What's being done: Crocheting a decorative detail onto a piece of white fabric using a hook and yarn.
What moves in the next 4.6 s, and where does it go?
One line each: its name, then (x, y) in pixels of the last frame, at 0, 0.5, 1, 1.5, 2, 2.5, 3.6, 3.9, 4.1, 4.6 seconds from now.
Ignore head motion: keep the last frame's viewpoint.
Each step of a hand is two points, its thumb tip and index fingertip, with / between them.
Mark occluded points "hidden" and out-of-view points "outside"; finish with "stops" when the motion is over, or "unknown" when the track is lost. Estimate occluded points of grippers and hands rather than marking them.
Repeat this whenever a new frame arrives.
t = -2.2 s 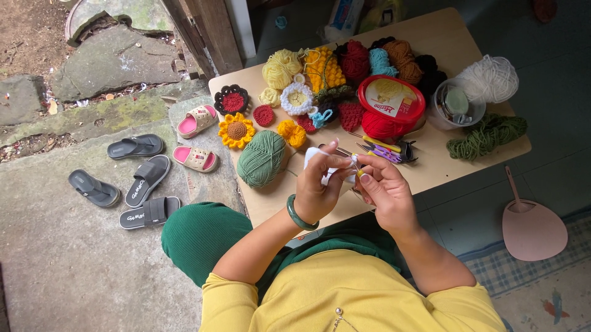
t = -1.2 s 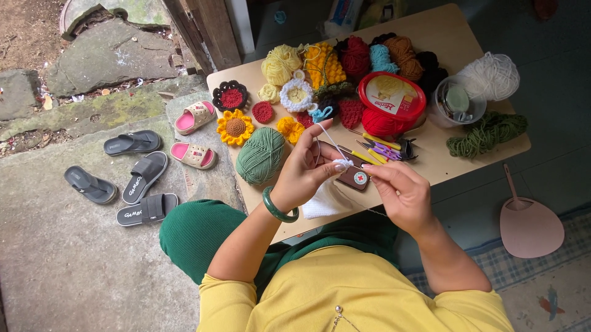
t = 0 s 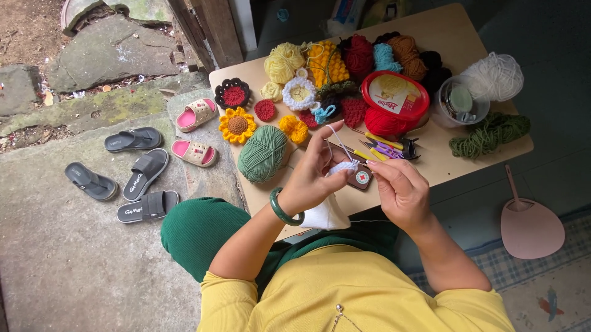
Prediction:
white crocheted fabric piece: (327, 207) (320, 211) (335, 193) (332, 176) (328, 167) (301, 167) (303, 159) (304, 160) (302, 161) (335, 169)
left hand: (351, 175)/(340, 123) (346, 177)/(345, 129) (357, 180)/(351, 129) (350, 173)/(347, 131) (350, 168)/(345, 139) (350, 163)/(349, 142) (346, 161)/(347, 145) (349, 161)/(353, 148) (349, 163)/(360, 154) (351, 163)/(336, 133)
right hand: (374, 170)/(366, 163) (382, 178)/(372, 171) (372, 178)/(359, 167) (386, 180)/(360, 170) (371, 181)/(355, 165) (369, 179)/(356, 162) (372, 177)/(362, 160) (373, 178)/(361, 162) (368, 176)/(360, 157) (368, 174)/(364, 154)

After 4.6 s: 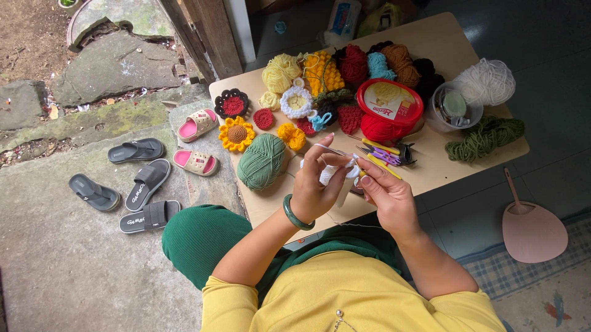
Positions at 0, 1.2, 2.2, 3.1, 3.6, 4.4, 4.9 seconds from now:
white crocheted fabric piece: (331, 174) (337, 199) (342, 193) (333, 213) (331, 192) (327, 177) (337, 162)
yellow-handled crochet hook: (362, 173) (367, 168) (366, 172) (379, 189) (373, 180) (383, 184) (368, 175)
left hand: (347, 169)/(330, 140) (349, 175)/(328, 127) (349, 179)/(336, 129) (349, 188)/(347, 137) (345, 183)/(342, 138) (342, 178)/(342, 142) (344, 175)/(337, 146)
right hand: (364, 179)/(360, 159) (370, 179)/(358, 166) (365, 175)/(361, 160) (380, 189)/(370, 177) (377, 185)/(359, 175) (380, 187)/(357, 173) (369, 185)/(357, 167)

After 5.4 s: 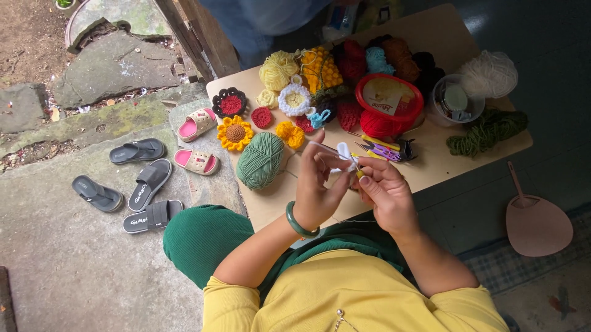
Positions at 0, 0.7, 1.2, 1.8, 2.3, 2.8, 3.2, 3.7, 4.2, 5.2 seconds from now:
white crocheted fabric piece: (342, 159) (338, 193) (338, 186) (349, 207) (337, 206) (338, 197) (328, 179) (329, 175) (323, 154) (338, 167)
yellow-handled crochet hook: (360, 173) (372, 172) (373, 181) (367, 173) (376, 176) (369, 184) (375, 182) (382, 184) (369, 178) (356, 176)
left hand: (353, 172)/(323, 130) (344, 175)/(328, 125) (346, 183)/(340, 130) (349, 182)/(337, 130) (341, 187)/(342, 137) (352, 189)/(349, 137) (340, 183)/(343, 137) (337, 177)/(344, 146) (338, 173)/(339, 154) (347, 172)/(315, 130)
right hand: (363, 177)/(358, 158) (380, 175)/(363, 167) (370, 182)/(358, 164) (368, 177)/(363, 163) (379, 180)/(366, 175) (366, 187)/(353, 175) (381, 185)/(357, 177) (382, 186)/(354, 176) (366, 184)/(351, 166) (355, 182)/(356, 153)

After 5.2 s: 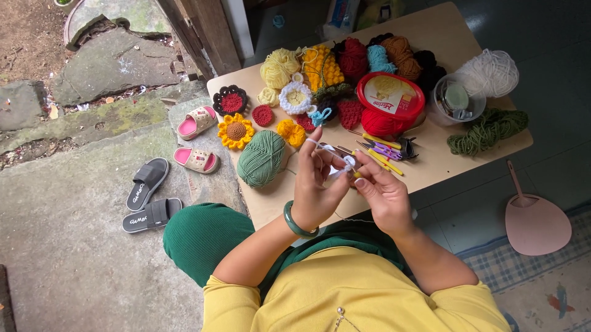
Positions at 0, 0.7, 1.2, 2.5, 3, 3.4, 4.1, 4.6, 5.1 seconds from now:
white crocheted fabric piece: (340, 166) (331, 192) (337, 188) (339, 189) (339, 214) (334, 202) (324, 211) (334, 196) (327, 182)
yellow-handled crochet hook: (357, 175) (370, 171) (366, 171) (361, 171) (362, 172) (371, 170) (380, 172) (368, 177) (383, 179)
left hand: (349, 171)/(317, 129) (343, 177)/(329, 124) (347, 181)/(338, 129) (351, 178)/(347, 146) (347, 178)/(324, 115) (346, 178)/(327, 116) (338, 171)/(336, 126) (345, 177)/(337, 121) (343, 177)/(338, 126)
right hand: (356, 181)/(358, 152) (372, 175)/(360, 171) (364, 176)/(350, 167) (360, 173)/(350, 164) (361, 177)/(362, 166) (370, 175)/(366, 170) (381, 176)/(373, 174) (368, 179)/(355, 168) (386, 183)/(361, 175)

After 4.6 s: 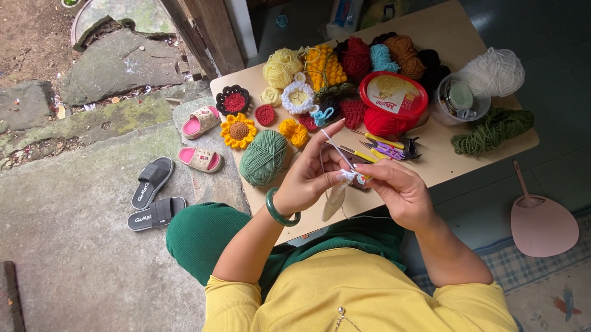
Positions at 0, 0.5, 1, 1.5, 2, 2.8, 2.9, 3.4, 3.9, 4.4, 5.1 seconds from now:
white crocheted fabric piece: (335, 196) (328, 181) (320, 163) (322, 163) (324, 170) (347, 190) (345, 196) (337, 200) (315, 171) (346, 212) (339, 196)
yellow-handled crochet hook: (369, 176) (385, 179) (391, 180) (389, 180) (374, 171) (361, 171) (365, 173) (377, 172) (369, 179) (372, 171) (388, 170)
left hand: (347, 176)/(338, 120) (344, 176)/(340, 125) (341, 173)/(344, 132) (343, 174)/(352, 143) (341, 168)/(338, 139) (346, 167)/(315, 113) (347, 172)/(320, 113) (343, 175)/(326, 114) (347, 176)/(338, 124) stops
right hand: (370, 178)/(356, 167) (388, 182)/(363, 174) (395, 184)/(363, 176) (392, 186)/(362, 174) (374, 180)/(356, 165) (363, 176)/(358, 162) (363, 176)/(359, 165) (374, 177)/(368, 173) (365, 183)/(351, 162) (373, 174)/(367, 161) (390, 173)/(373, 167)

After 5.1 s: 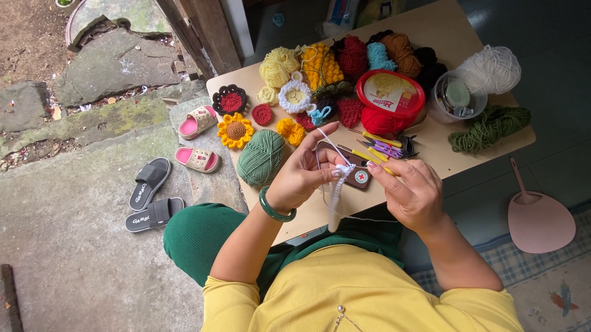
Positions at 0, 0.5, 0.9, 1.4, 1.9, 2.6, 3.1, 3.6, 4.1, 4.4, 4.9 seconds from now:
white crocheted fabric piece: (336, 196) (332, 197) (332, 190) (327, 190) (326, 181) (337, 185) (345, 185) (336, 195) (333, 193) (312, 168) (337, 203)
yellow-handled crochet hook: (384, 170) (380, 171) (367, 175) (381, 174) (383, 176) (377, 176) (358, 173) (378, 170) (372, 177) (364, 176) (370, 171)
left hand: (341, 175)/(334, 124) (339, 176)/(333, 122) (345, 174)/(338, 125) (342, 173)/(333, 126) (340, 175)/(339, 139) (342, 171)/(337, 141) (344, 168)/(303, 117) (342, 174)/(317, 116) (346, 175)/(320, 116) (349, 174)/(331, 128) (348, 179)/(332, 124)
right hand: (386, 172)/(369, 166) (384, 177)/(369, 172) (368, 182)/(357, 163) (387, 178)/(359, 170) (386, 179)/(358, 171) (380, 180)/(356, 167) (358, 176)/(355, 158) (378, 172)/(361, 168) (367, 179)/(358, 165) (366, 178)/(353, 159) (368, 174)/(364, 163)

